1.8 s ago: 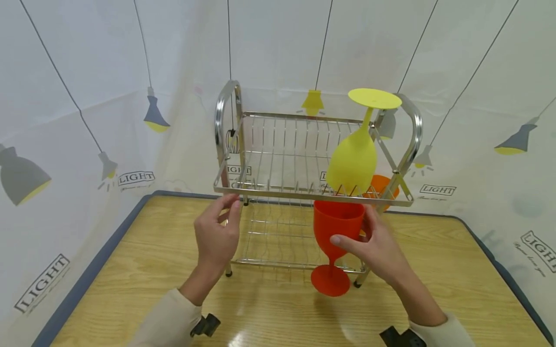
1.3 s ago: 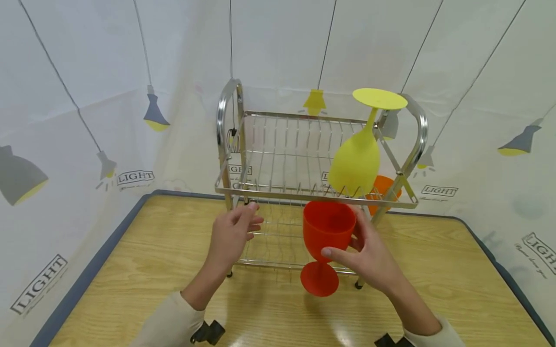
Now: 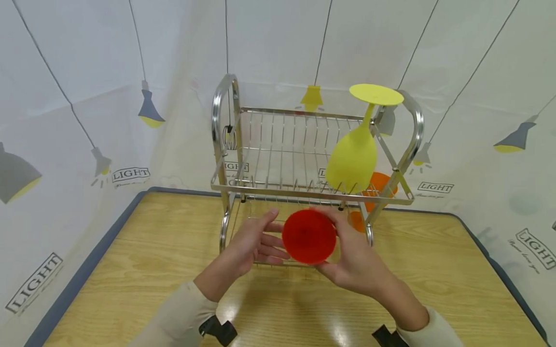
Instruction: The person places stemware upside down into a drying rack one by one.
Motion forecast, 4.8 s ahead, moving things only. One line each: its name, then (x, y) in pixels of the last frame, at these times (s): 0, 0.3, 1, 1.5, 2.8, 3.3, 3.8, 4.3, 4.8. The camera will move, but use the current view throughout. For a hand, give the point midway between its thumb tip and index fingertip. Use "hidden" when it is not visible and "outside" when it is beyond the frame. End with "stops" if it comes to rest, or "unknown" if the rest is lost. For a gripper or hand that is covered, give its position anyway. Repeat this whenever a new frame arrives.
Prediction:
red plastic goblet: (309, 237) (303, 239) (300, 236) (299, 226) (291, 227) (305, 239) (314, 238) (316, 236) (319, 235)
left hand: (285, 218) (287, 220) (292, 219) (292, 216) (298, 227) (301, 231) (307, 231) (305, 230) (284, 222)

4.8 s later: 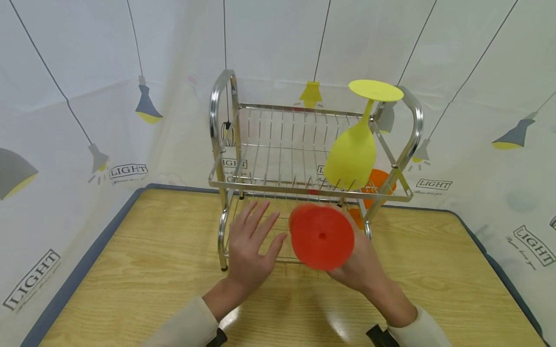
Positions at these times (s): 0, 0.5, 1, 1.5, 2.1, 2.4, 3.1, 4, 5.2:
red plastic goblet: (318, 232) (324, 232) (330, 229) (333, 217) (332, 202) (337, 178) (329, 128) (318, 121) (313, 129)
left hand: (282, 219) (252, 203) (232, 193) (229, 184) (225, 183) (226, 186) stops
right hand: (315, 227) (323, 234) (319, 230) (318, 222) (317, 212) (318, 196) (320, 143) (314, 133) (311, 139)

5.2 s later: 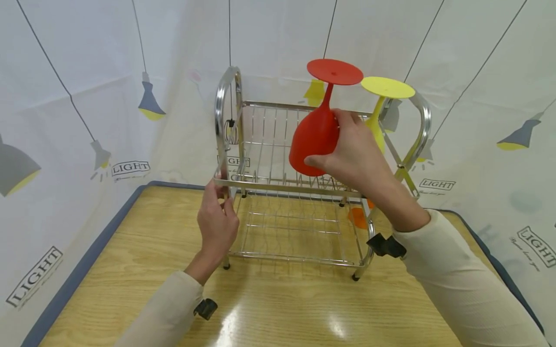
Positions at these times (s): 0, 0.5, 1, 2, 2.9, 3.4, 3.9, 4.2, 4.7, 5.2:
right hand: (316, 138) (316, 145) (320, 146) (331, 133) (344, 146) (358, 161) (353, 188) (347, 207) (331, 228) (334, 228)

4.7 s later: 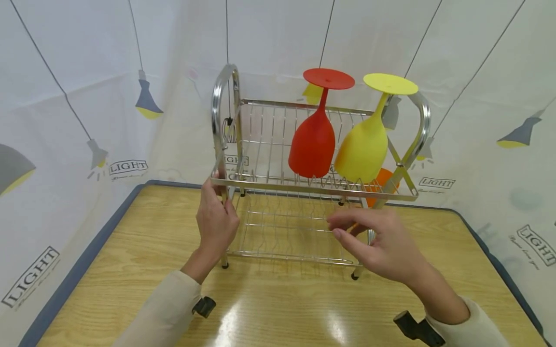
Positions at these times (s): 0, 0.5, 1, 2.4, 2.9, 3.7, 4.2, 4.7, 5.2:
right hand: (329, 228) (332, 227) (352, 219) (379, 203) (385, 193) (380, 187) stops

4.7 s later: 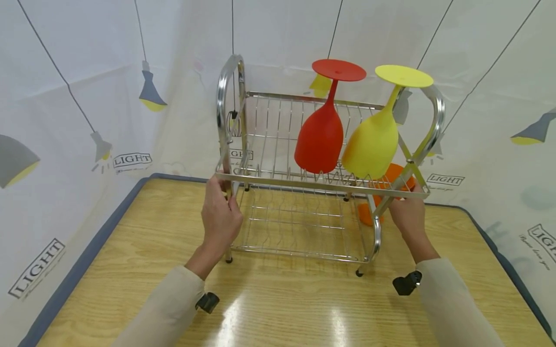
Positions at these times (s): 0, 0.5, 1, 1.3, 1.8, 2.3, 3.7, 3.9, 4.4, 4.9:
orange plastic goblet: (388, 186) (393, 191) (395, 194) (402, 198) (410, 211) (414, 220) (397, 234) (392, 235) (380, 236) (361, 235)
left hand: (234, 185) (234, 185) (234, 186) (234, 186) (234, 186) (234, 187) (235, 188) (235, 188) (233, 188) (282, 206)
right hand: (388, 184) (386, 185) (396, 188) (403, 190) (409, 201) (414, 212) (394, 215) (389, 216) (380, 218) (364, 221)

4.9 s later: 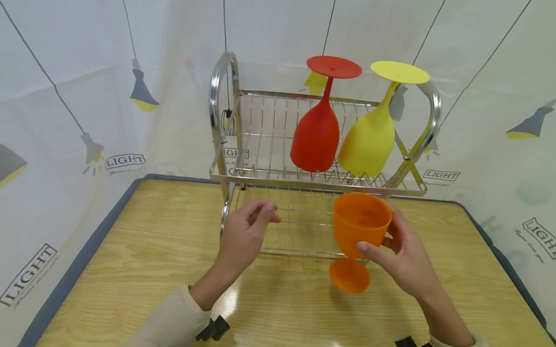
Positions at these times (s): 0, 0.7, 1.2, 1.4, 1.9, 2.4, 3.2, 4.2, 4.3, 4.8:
orange plastic goblet: (359, 234) (323, 231) (312, 235) (310, 233) (310, 227) (302, 219) (295, 219) (306, 217) stops
left hand: (278, 206) (303, 219) (299, 215) (299, 214) (300, 211) (300, 212) (295, 219) (306, 224) stops
right hand: (361, 220) (324, 229) (318, 233) (318, 235) (324, 227) (327, 228) (321, 230) (314, 233) stops

